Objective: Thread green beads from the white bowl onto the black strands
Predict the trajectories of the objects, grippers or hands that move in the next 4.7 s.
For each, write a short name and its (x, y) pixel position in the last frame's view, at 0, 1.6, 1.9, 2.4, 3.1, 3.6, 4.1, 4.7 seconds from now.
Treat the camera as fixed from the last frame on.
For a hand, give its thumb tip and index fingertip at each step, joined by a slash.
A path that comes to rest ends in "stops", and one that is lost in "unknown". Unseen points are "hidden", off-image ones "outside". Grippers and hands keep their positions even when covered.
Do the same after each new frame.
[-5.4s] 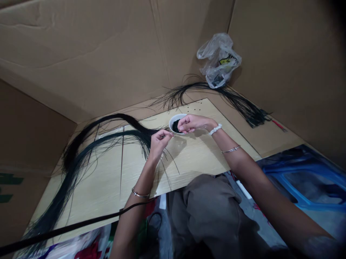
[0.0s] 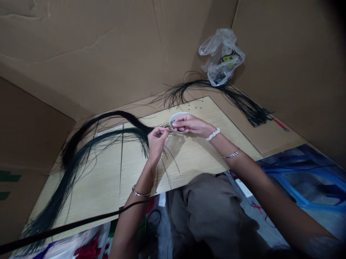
left hand: (168, 129)/(168, 132) (167, 129)/(169, 127) (162, 125)/(170, 128) (170, 128)/(171, 128) (170, 129)/(170, 129) (169, 127)/(169, 128) (170, 128)/(169, 128) (162, 123)/(169, 128)
right hand: (172, 126)/(174, 128) (172, 125)/(173, 128) (176, 120)/(176, 124) stops

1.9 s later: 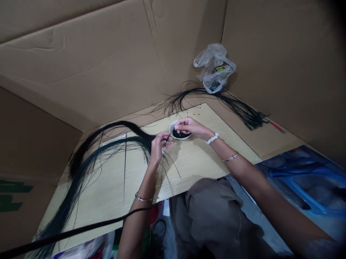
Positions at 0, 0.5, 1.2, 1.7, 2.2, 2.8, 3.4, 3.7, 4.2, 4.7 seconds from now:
left hand: (162, 133)/(170, 135) (170, 135)/(171, 136) (170, 137)/(170, 136) (169, 135)/(169, 136) (170, 135)/(170, 135) (162, 131)/(169, 136) (159, 132)/(169, 136) (168, 138)/(170, 134) (169, 135)/(168, 131) (170, 136)/(166, 127)
right hand: (175, 128)/(176, 131) (177, 126)/(177, 128) (177, 127)/(177, 129) (177, 126)/(177, 129) (176, 127)/(176, 129) (176, 126)/(177, 129) (176, 126)/(177, 128) (176, 123)/(178, 127) (173, 123)/(172, 124) (172, 124)/(169, 125)

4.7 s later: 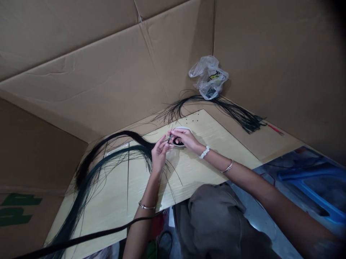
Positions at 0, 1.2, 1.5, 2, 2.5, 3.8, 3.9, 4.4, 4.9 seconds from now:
black strand with green beads: (169, 138) (170, 140) (170, 139) (166, 144) (167, 144) (166, 143) (166, 144) (164, 144) (164, 143)
left hand: (170, 143)/(167, 135) (171, 145)/(166, 135) (172, 145)/(168, 135) (166, 143)/(166, 141) (166, 145)/(166, 142) (166, 146)/(166, 144) (166, 146)/(166, 144) (163, 146)/(163, 144) (163, 145)/(162, 145)
right hand: (171, 132)/(168, 133) (170, 133)/(170, 137) (170, 134)/(170, 137) (168, 144)/(168, 148) (168, 144)/(168, 148) (168, 145)/(165, 145) (168, 145)/(165, 145) (166, 147)/(159, 145) (164, 145)/(162, 144)

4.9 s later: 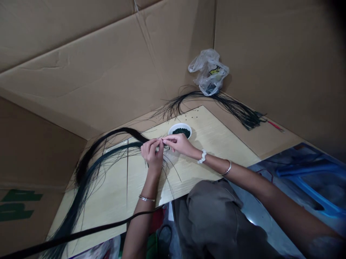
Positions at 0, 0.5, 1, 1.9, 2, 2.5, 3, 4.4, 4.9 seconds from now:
black strand with green beads: (162, 140) (168, 135) (170, 136) (153, 131) (155, 131) (168, 111) (238, 16) (216, 103) (216, 103)
left hand: (162, 142)/(161, 142) (166, 147)/(171, 146) (168, 141)/(171, 146) (153, 134)/(158, 131) (153, 137)/(158, 131) (155, 133)/(157, 134) (145, 110)/(148, 113) (145, 136)/(145, 134) (161, 146)/(163, 145)
right hand: (163, 142)/(160, 141) (170, 127)/(167, 130) (169, 128)/(166, 130) (154, 143)/(154, 147) (156, 140)/(155, 143) (174, 88)/(169, 92) unknown

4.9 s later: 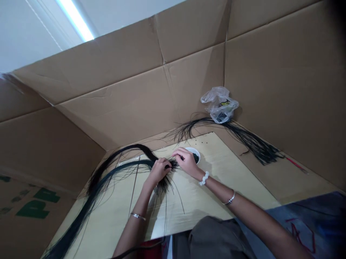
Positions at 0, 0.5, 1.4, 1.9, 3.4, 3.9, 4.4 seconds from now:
thin black strand: hidden hidden (170, 167) (175, 161) stops
left hand: (170, 167)/(172, 167) (179, 169)/(181, 168) (172, 163)/(172, 163) (174, 161)/(173, 161) stops
right hand: (177, 155)/(173, 158) (183, 159)/(179, 163) (171, 174)/(171, 176) (178, 159)/(177, 158) (176, 161)/(177, 168) (177, 159)/(175, 163) (177, 158)/(176, 160)

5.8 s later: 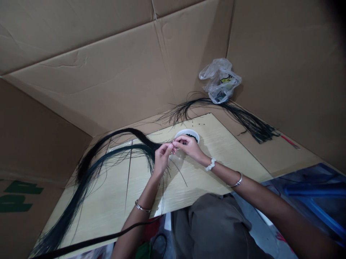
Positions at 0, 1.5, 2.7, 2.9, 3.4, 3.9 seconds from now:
left hand: (173, 145)/(175, 148) (172, 144)/(173, 148) (169, 143)/(170, 147) (169, 143)/(171, 146) (166, 142)/(167, 145) (166, 143)/(167, 146)
right hand: (174, 143)/(174, 144) (173, 144)/(174, 146) (171, 141)/(170, 144) (170, 141)/(171, 144) (165, 142)/(167, 143) (167, 140)/(166, 144)

